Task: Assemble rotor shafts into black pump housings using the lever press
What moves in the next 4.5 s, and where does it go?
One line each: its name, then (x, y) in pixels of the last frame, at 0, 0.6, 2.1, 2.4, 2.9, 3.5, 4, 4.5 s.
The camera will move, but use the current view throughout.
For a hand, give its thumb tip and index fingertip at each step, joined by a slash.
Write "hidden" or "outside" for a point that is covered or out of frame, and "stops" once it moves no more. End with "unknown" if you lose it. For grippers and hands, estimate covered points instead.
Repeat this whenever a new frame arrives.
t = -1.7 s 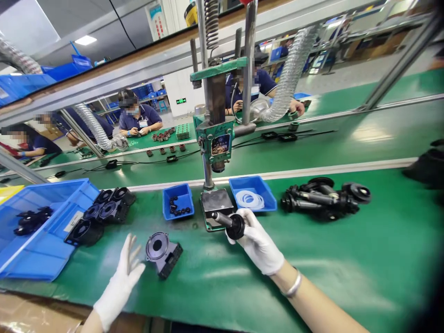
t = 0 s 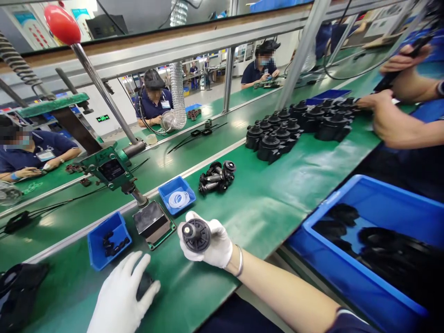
rotor shaft with black impeller: (194, 234) (176, 248) (161, 255) (164, 248) (180, 238) (182, 247) (171, 268) (168, 274)
black pump housing: (144, 285) (119, 305) (119, 305) (119, 305) (143, 285) (132, 290) (139, 291) (146, 287)
left hand: (154, 281)/(149, 258) (174, 252)/(168, 231) (157, 256)/(154, 237) (135, 254)/(139, 234) (147, 285)/(144, 278) (115, 271)/(122, 263) (131, 288)/(134, 271) (138, 291)/(140, 274)
right hand: (206, 226)/(194, 224) (188, 249)/(181, 231) (176, 262)/(170, 240) (173, 250)/(173, 236) (193, 238)/(185, 227) (187, 254)/(192, 235) (182, 276)/(173, 259) (178, 288)/(167, 269)

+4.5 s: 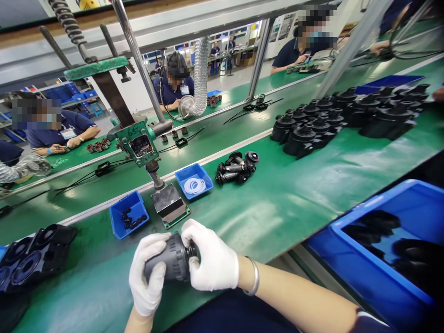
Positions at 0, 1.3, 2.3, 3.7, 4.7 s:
rotor shaft with black impeller: (190, 252) (180, 242) (181, 236) (184, 234) hidden
black pump housing: (169, 260) (182, 251) (185, 242) (186, 242) hidden
white O-ring: hidden hidden hidden (191, 185) (178, 231)
left hand: (161, 261)/(163, 248) (194, 266)/(161, 223) (189, 257)/(163, 219) (189, 251)/(167, 219) unknown
right hand: (199, 265)/(190, 247) (182, 256)/(171, 234) (197, 222)/(187, 223) (194, 184)/(194, 181) (187, 224)/(186, 227)

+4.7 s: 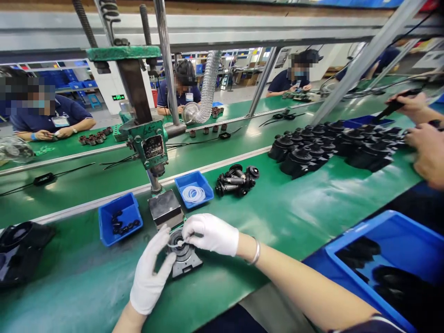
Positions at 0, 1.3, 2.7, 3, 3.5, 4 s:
right hand: (186, 235)/(185, 239) (201, 224)/(191, 215) (178, 225)/(184, 215) (180, 224)/(184, 216) (174, 227)/(185, 220) (176, 225)/(183, 218)

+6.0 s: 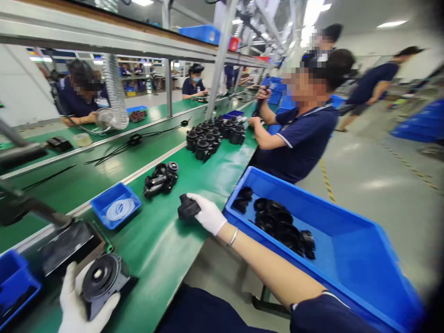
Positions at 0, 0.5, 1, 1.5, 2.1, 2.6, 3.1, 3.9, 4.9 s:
rotor shaft with black impeller: (99, 274) (103, 277) (109, 271) hidden hidden hidden hidden hidden hidden
black pump housing: (105, 284) (109, 287) (113, 280) (106, 296) (108, 297) (101, 296) (49, 248) (50, 236) (39, 238)
black pump cover with spout: (188, 210) (158, 233) (112, 255) (90, 282) (93, 283) (96, 276) (37, 236) (42, 223) (35, 223)
press lever with red knob: outside outside outside outside outside outside outside hidden (4, 159)
left hand: (116, 285)/(77, 259) (112, 301)/(76, 272) (118, 304)/(90, 265) (114, 306)/(97, 262) (118, 304)/(86, 260) (111, 296)/(87, 268) (57, 253)/(31, 225) (61, 247)/(35, 221) (57, 245)/(30, 219)
right hand: (195, 210)/(185, 196) (165, 239)/(155, 215) (109, 247)/(105, 238) (91, 280)/(78, 265) (92, 283)/(81, 265) (87, 289)/(76, 262) unknown

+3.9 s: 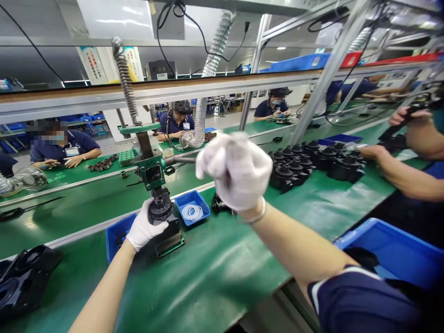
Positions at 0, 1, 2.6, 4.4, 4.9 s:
black pump housing: (161, 213) (159, 212) (166, 277) (226, 250) (312, 204)
black pump cover with spout: (160, 203) (161, 201) (165, 262) (224, 233) (317, 194)
press lever with red knob: (194, 159) (195, 166) (170, 130) stops
left hand: (167, 222)/(156, 200) (167, 220)/(155, 197) (171, 311)/(162, 253) (221, 261)/(220, 244) (203, 241)/(211, 240)
right hand: (234, 130)/(219, 173) (252, 160)/(223, 179) (178, 273)/(170, 250) (229, 260)/(235, 227) (312, 205)/(323, 196)

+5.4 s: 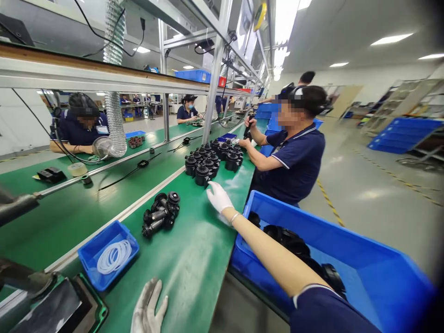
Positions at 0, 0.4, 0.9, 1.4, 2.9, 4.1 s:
rotor shaft with black impeller: hidden (165, 202) (160, 202) outside outside outside
right hand: (206, 191)/(204, 185) (159, 219)/(158, 215) (147, 202)/(152, 201) (99, 302)/(91, 330) outside outside

